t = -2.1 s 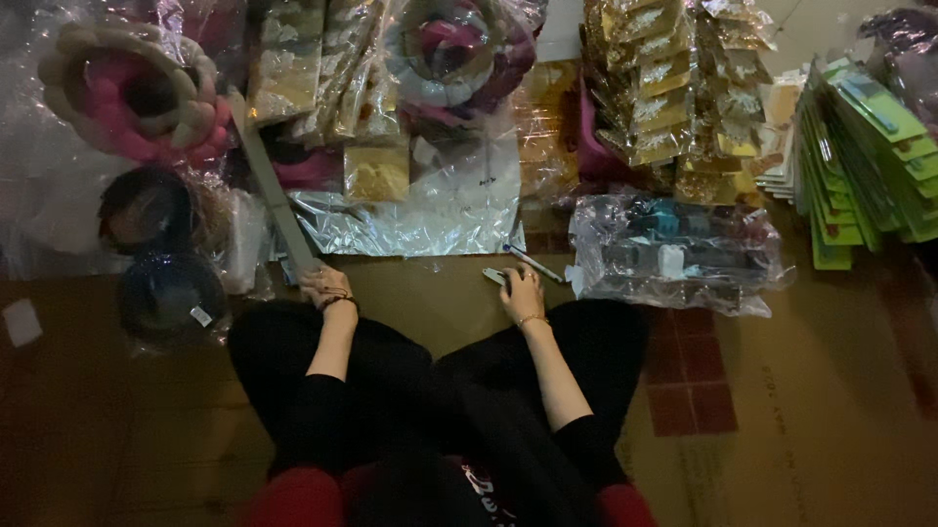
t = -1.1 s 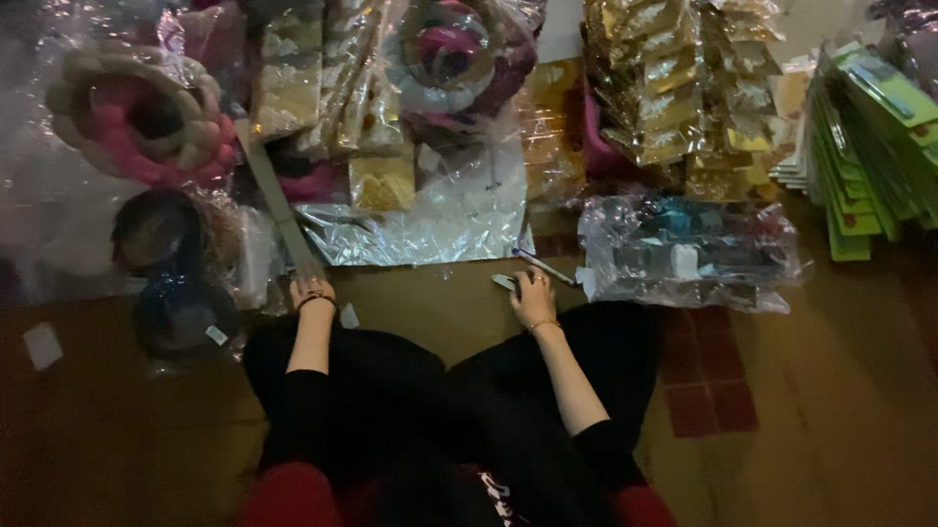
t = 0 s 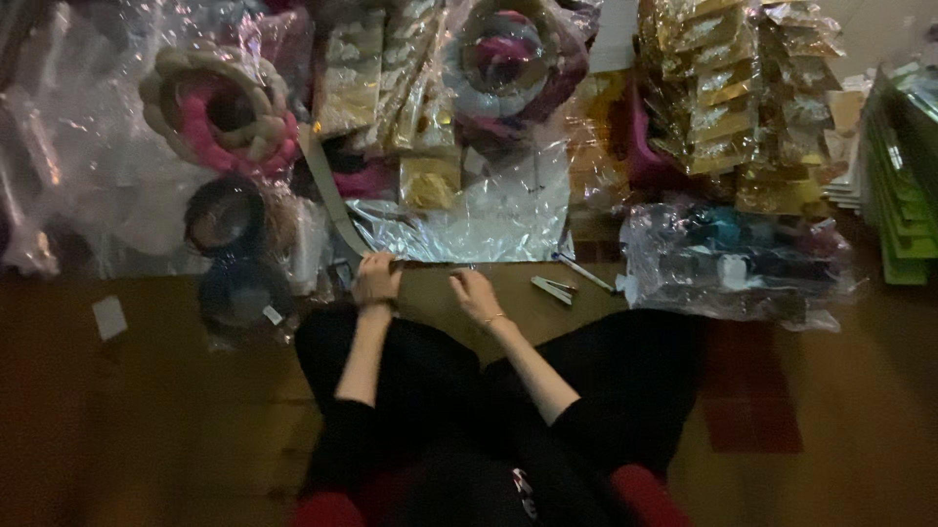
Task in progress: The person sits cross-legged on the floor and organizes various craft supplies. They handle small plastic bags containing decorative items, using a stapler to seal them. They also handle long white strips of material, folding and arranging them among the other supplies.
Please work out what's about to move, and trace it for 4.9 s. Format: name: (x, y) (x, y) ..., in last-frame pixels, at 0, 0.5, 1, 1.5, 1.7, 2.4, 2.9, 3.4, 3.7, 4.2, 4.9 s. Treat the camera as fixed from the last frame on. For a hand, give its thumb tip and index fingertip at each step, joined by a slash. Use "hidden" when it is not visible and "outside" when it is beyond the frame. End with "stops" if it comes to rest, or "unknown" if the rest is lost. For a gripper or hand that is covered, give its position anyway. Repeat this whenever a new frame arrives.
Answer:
long white paper strip: hidden (350, 194) (372, 210) (452, 289) (489, 257) (503, 192) stops
long white paper strip: hidden hidden hidden hidden hidden hidden hidden hidden (358, 224) (364, 233) (393, 257)
stack of long white strips: (331, 198) (337, 189) (339, 190) (343, 202) (340, 202) (342, 210) (343, 205) (347, 210) (346, 208) (346, 212) (345, 202)
left hand: (404, 272)/(396, 269) (389, 261)/(383, 233) (388, 292)/(389, 300) (367, 273)/(374, 276) (381, 271)/(377, 271) (389, 273)/(379, 279) (387, 281)/(384, 280) (401, 287)/(395, 294) (395, 266)/(381, 262) (391, 272)/(392, 273) (402, 301)/(397, 300)
right hand: (441, 274)/(445, 266) (372, 256)/(383, 243) (413, 285)/(413, 269) (538, 356)/(527, 335) (586, 346)/(568, 322) (504, 313)/(515, 285) (620, 331)/(632, 290) (460, 328)/(459, 307) (406, 269)/(408, 291) (400, 274)/(405, 285) (459, 334)/(465, 342)

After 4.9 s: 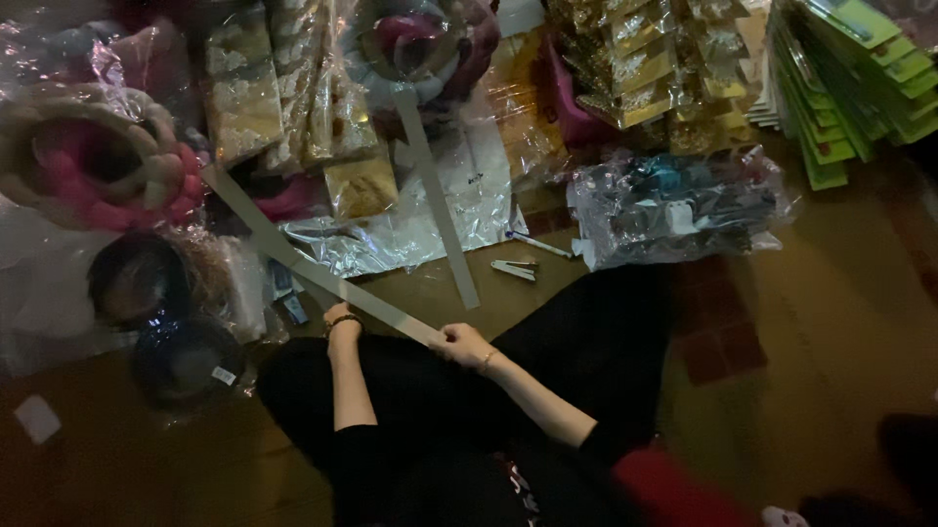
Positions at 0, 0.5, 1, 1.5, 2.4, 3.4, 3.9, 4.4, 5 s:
long white paper strip: (331, 284) (351, 304) (389, 182) (380, 218) (388, 240) stops
white pen with purple cap: (541, 246) (541, 246) (541, 246) (541, 246) (513, 254) (478, 312) stops
left hand: (356, 322)/(350, 321) (360, 325)/(343, 313) (356, 317)/(336, 295) (357, 313)/(341, 306) (400, 294)/(397, 275) (499, 351)/(498, 330) (499, 350)/(497, 333) (498, 345)/(495, 325) (494, 344)/(494, 327)
right hand: (422, 347)/(430, 351) (483, 369)/(493, 368) (502, 322)/(501, 313) (443, 310)/(449, 298) (516, 262)/(508, 247) (455, 298)/(454, 276) (453, 295)/(452, 277) (456, 292)/(457, 273) (474, 292)/(459, 276)

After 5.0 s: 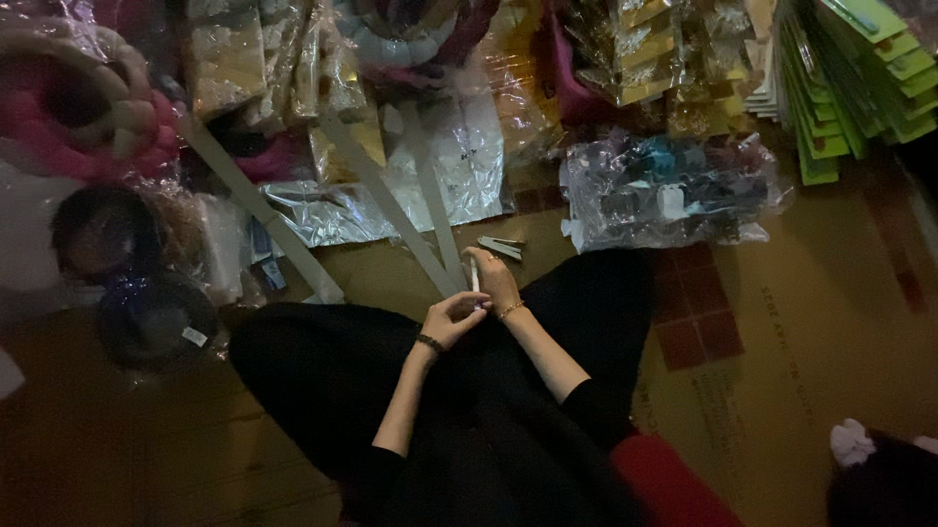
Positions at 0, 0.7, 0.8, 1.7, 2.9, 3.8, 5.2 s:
long white paper strip: (432, 199) (432, 199) (432, 199) (432, 199) (432, 199) (432, 199) (403, 206)
long white paper strip: (388, 203) (388, 203) (388, 203) (388, 203) (375, 201) (396, 190) (351, 222)
white pen with purple cap: (475, 280) (460, 269) (452, 269) (748, 268) (490, 254) (481, 271) (477, 292)
left hand: (492, 317)/(492, 300) (440, 282)/(443, 268) (424, 275)/(439, 270) (443, 286)/(448, 283) (443, 248)/(425, 218) (397, 246)/(378, 241) (397, 274)/(358, 251)
right hand: (473, 264)/(459, 248) (475, 261)/(463, 251) (466, 266)/(459, 259) (753, 256)/(750, 252) (452, 266)/(453, 257) (459, 263)/(459, 264) (464, 281)/(464, 263)

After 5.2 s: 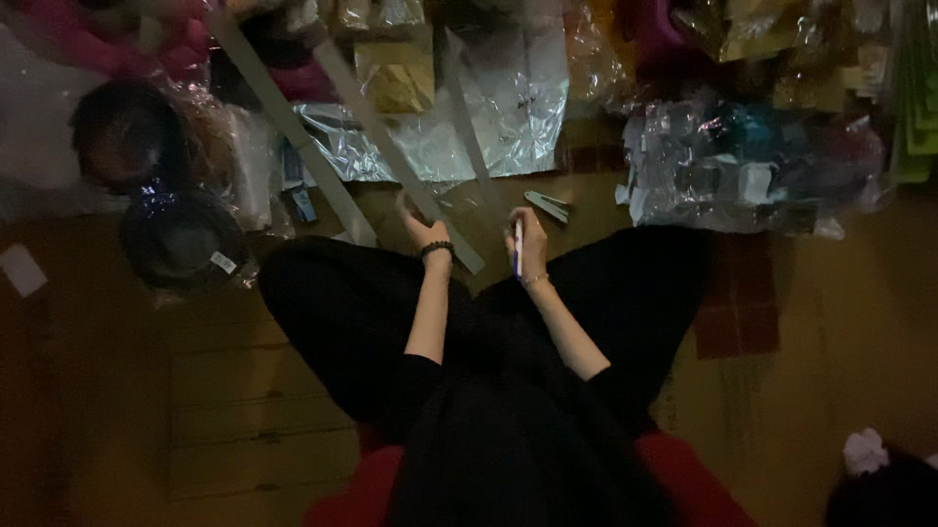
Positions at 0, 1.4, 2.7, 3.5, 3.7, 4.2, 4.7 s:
long white paper strip: (472, 143) (427, 128) (393, 171) stops
long white paper strip: (391, 154) (379, 173) stops
white pen with purple cap: (519, 249) (504, 261) (535, 213) (554, 212) stops
clear plastic bag: hidden (494, 101) (495, 100) (505, 131) (492, 159) (504, 166) (504, 108)
left hand: (435, 217)/(395, 187) (455, 183)/(441, 183) (443, 116)/(437, 111) (489, 226)/(477, 222) (478, 222)/(450, 231) (484, 236)/(462, 212) (440, 205)/(448, 209)
right hand: (504, 234)/(509, 216) (478, 244)/(481, 223) (527, 209)/(547, 180) (574, 192)/(573, 192) (560, 211)/(556, 202) (543, 232)/(547, 217) (572, 192)/(583, 182)

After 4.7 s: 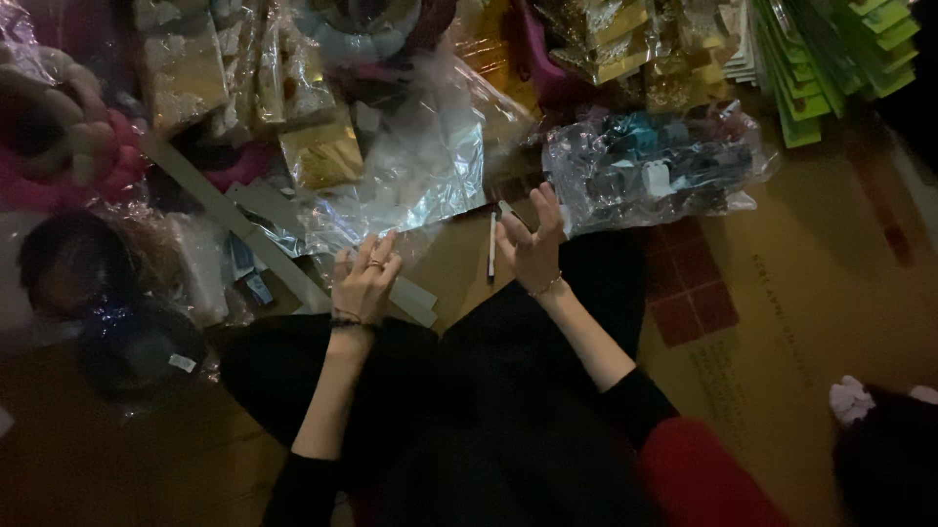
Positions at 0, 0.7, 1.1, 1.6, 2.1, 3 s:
clear plastic bag: (418, 168) (423, 242) (426, 250) (425, 252) (431, 252) (438, 242)
left hand: (385, 264)/(393, 267) (365, 303)/(356, 282) (368, 302)/(350, 279) (357, 281)/(346, 281) (356, 286)/(342, 276) (347, 259)/(319, 237)
right hand: (502, 225)/(504, 216) (509, 238)/(494, 227) (501, 243)/(502, 237) (505, 242)/(500, 243) (517, 224)/(509, 216) (524, 220)/(530, 197)

